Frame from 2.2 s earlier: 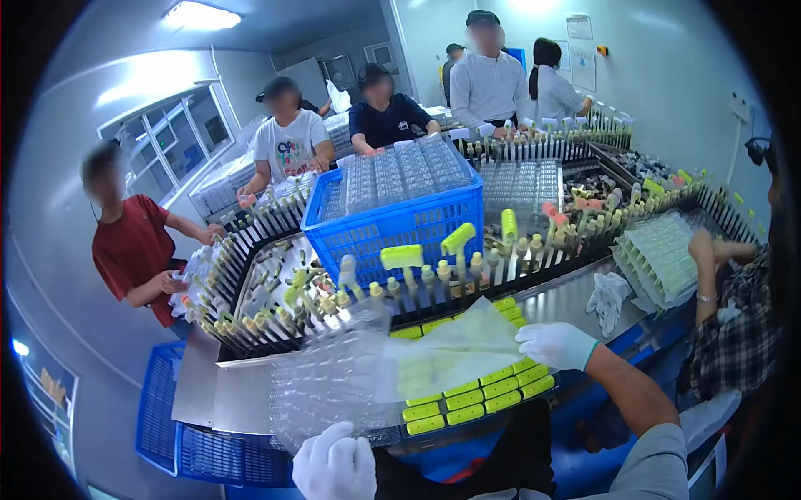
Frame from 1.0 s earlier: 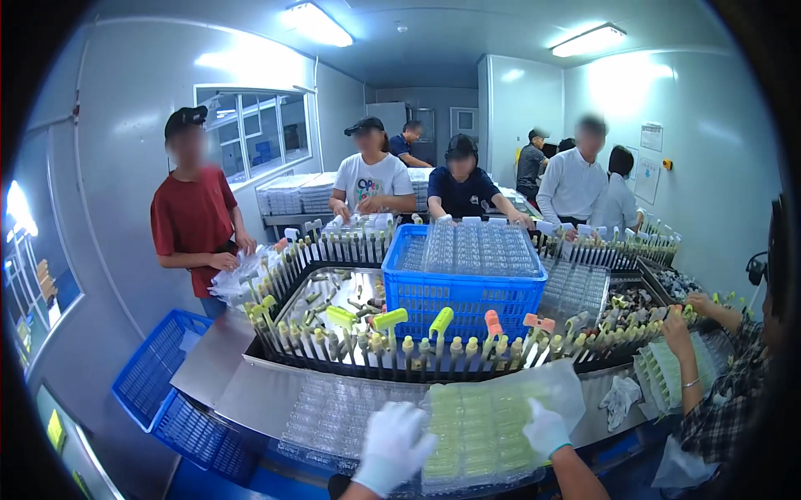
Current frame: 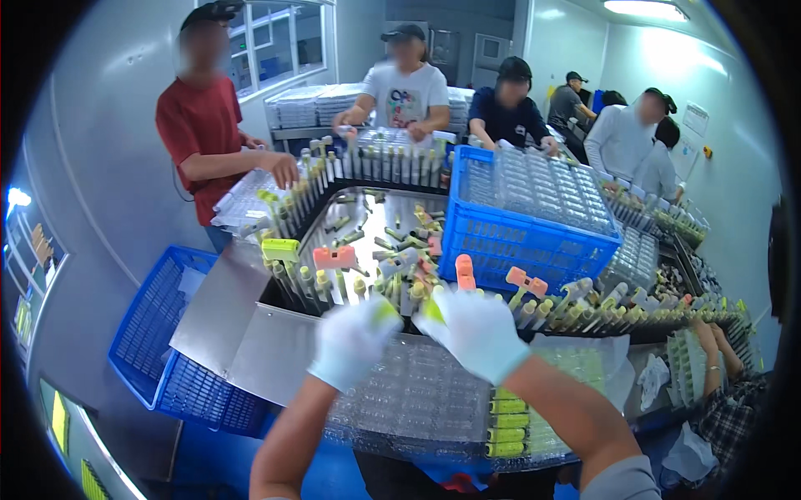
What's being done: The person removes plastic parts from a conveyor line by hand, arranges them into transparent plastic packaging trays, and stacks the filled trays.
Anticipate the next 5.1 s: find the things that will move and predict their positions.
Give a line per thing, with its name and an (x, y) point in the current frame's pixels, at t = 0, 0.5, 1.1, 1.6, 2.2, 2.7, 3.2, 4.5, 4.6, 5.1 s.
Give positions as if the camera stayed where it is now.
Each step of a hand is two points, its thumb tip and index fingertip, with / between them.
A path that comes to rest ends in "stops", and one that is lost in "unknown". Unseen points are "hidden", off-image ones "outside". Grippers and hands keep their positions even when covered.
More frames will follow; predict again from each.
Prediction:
clear plastic packaging tray: (569, 397) (569, 397) (569, 397) (569, 397) (569, 397) (569, 397) (569, 397) (569, 397) (569, 397) (450, 398)
neon yellow plastic shell: (280, 250) (272, 214) (262, 189) (318, 169) (391, 222) (466, 417) (294, 356) (282, 359) stops
neon yellow plastic shell: (386, 312) (433, 353) stops
neon yellow plastic shell: (433, 309) (468, 358) stops
left hand: (401, 320)/(390, 307) (285, 222)/(276, 224) (268, 194)/(282, 194) (312, 175)/(307, 179) (397, 217)/(410, 211) (465, 406)/(462, 393) (273, 347)/(263, 347) (517, 472)/(513, 469) (516, 479)/(513, 478) outside
right hand: (423, 322)/(442, 301) (494, 394)/(495, 374) (530, 380)/(534, 365) (545, 385)/(546, 374) (415, 287)/(414, 250) (556, 460)/(558, 447) (573, 476)/(579, 469) (625, 395)/(627, 387) (625, 394)/(630, 385) (538, 431)/(546, 402)

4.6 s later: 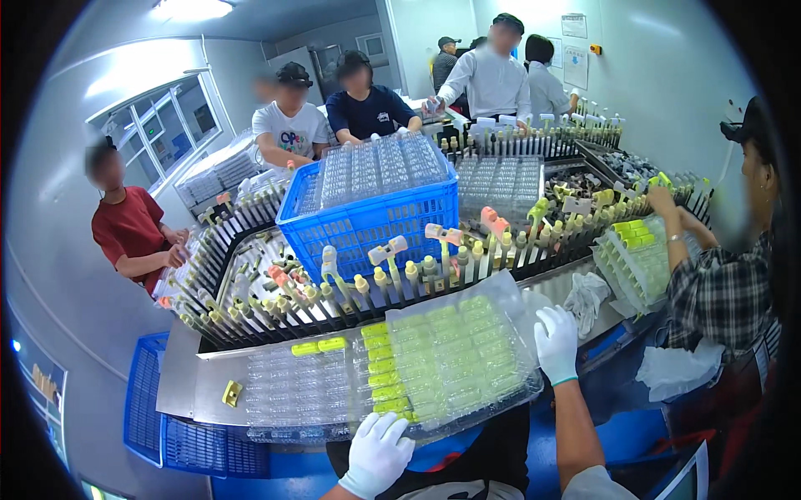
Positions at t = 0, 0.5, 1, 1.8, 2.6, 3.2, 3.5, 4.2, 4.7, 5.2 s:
translucent white liner sheet: (463, 346) (439, 341) (463, 344) (441, 354) stops
clear plastic packaging tray: (458, 354) (281, 378) (435, 352) (448, 355) (438, 360) (441, 358) (449, 357) (449, 355) (459, 355) (449, 355)
left hand: (410, 446)/(403, 445) (289, 476)/(285, 483) (376, 486)/(369, 485) (428, 437)/(423, 439) (416, 435)/(412, 433) (353, 395)/(335, 374) (342, 392)/(329, 376) (387, 384)/(374, 359) (353, 357)/(345, 338) (347, 361)/(343, 344)
right hand: (537, 326)/(539, 314) (435, 393)/(434, 362) (427, 404)/(419, 368) (431, 398)/(433, 360) (530, 353)/(533, 340) (531, 347)/(528, 337) (538, 346)/(537, 348) (547, 342)/(539, 344) (544, 345)/(539, 344) (552, 337)/(546, 331)

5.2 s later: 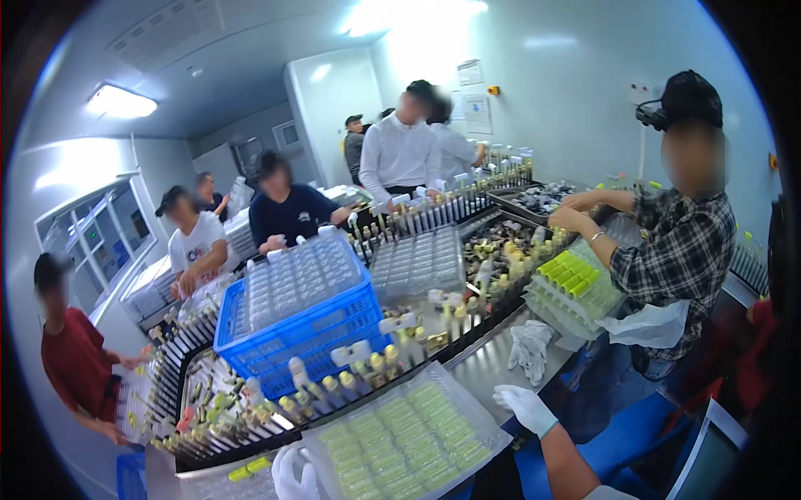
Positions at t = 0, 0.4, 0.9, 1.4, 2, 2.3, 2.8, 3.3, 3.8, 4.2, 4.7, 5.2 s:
neon yellow plastic shell: outside outside outside outside outside outside outside outside (366, 486) (387, 496) outside (383, 498)
neon yellow plastic shell: hidden hidden hidden hidden (441, 303) (441, 303) (422, 296) (382, 325) (395, 389) (413, 383) stops
left hand: (306, 468)/(299, 454) (306, 464)/(288, 449) (334, 476)/(325, 461) (316, 478)/(301, 466) outside outside outside outside (364, 492)/(344, 471) outside/(370, 471) outside/(317, 492) outside/(364, 475)
right hand: (503, 393)/(495, 389) (503, 380)/(499, 377) (465, 390)/(448, 384) (475, 383)/(464, 374) (474, 373)/(464, 372) (485, 372)/(475, 370) (424, 295)/(446, 290) (381, 339)/(396, 325) (399, 415)/(390, 396) outside/(397, 492) (429, 466)/(425, 453) (381, 450)/(378, 421)

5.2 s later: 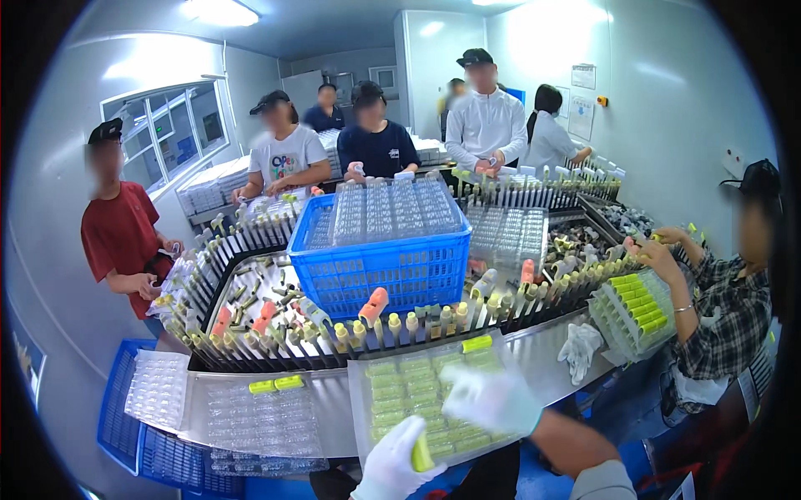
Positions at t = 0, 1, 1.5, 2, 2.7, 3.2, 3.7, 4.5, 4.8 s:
neon yellow plastic shell: (421, 451) (443, 347) (441, 354) stops
neon yellow plastic shell: hidden hidden (690, 251) (690, 251) (559, 256) (407, 365) stops
left hand: (440, 467)/(417, 423) (440, 355)/(436, 337) (341, 404)/(333, 389) (348, 417)/(349, 404) (354, 423)/(351, 409) (365, 422)/(358, 406) (355, 423)/(355, 409) stops
right hand: (445, 401)/(447, 371) (512, 424)/(517, 404) (504, 371)/(503, 355) (514, 360)/(512, 349) (547, 262)/(565, 264) (423, 368)/(421, 345) (439, 362)/(436, 351) (512, 365)/(504, 366) (513, 364)/(505, 364)

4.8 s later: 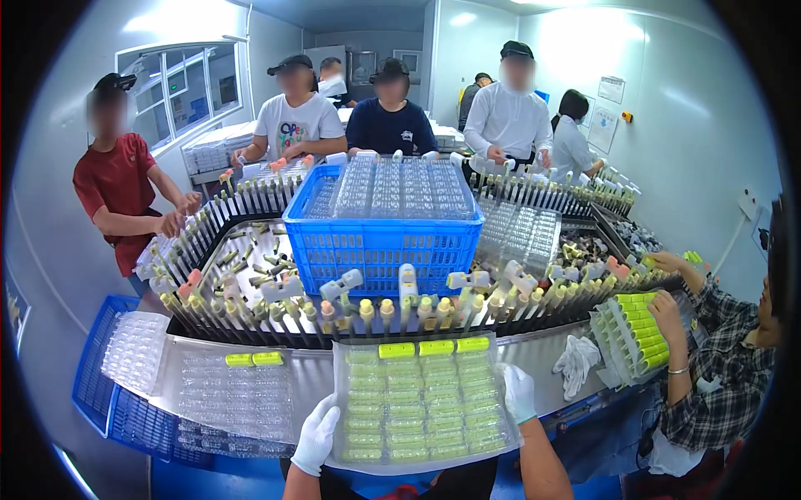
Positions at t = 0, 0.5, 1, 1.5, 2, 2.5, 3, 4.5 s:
neon yellow plastic shell: hidden hidden hidden (605, 270) (585, 255) (378, 355) (357, 351) (357, 351)
right hand: (506, 368)/(498, 367) (506, 367)/(497, 366) (501, 368)/(497, 367) (589, 300)/(591, 288) (580, 256)/(595, 257) (382, 363)/(382, 340) (385, 362)/(386, 345) (539, 269)/(552, 267)

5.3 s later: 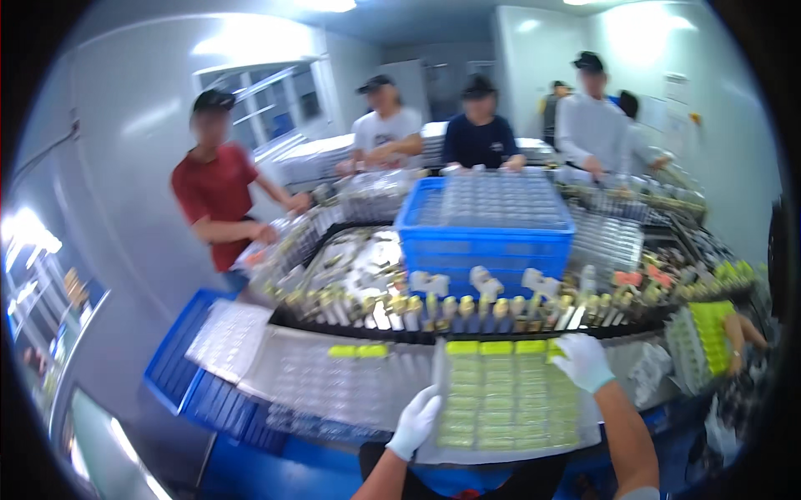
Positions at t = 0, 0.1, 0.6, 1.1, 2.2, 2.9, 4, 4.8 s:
neon yellow plastic shell: hidden hidden hidden (674, 274) (602, 278) (502, 347) hidden hidden
neon yellow plastic shell: hidden hidden hidden (696, 271) (649, 280) (525, 350) hidden hidden
neon yellow plastic shell: hidden hidden hidden hidden hidden hidden (729, 261) (675, 270)
left hand: (435, 400)/(434, 389) (434, 399)/(434, 388) (417, 399)/(425, 392) (412, 398)/(421, 388) (616, 289)/(608, 274) (518, 350)/(513, 328) (642, 334)/(643, 320) (673, 286)/(662, 272)
right hand: (551, 359)/(557, 347) (564, 353)/(566, 346) (600, 369)/(597, 373) (598, 362)/(589, 363) (639, 277)/(643, 287) (524, 357)/(526, 343) (603, 366)/(596, 374) (590, 380)/(587, 380)

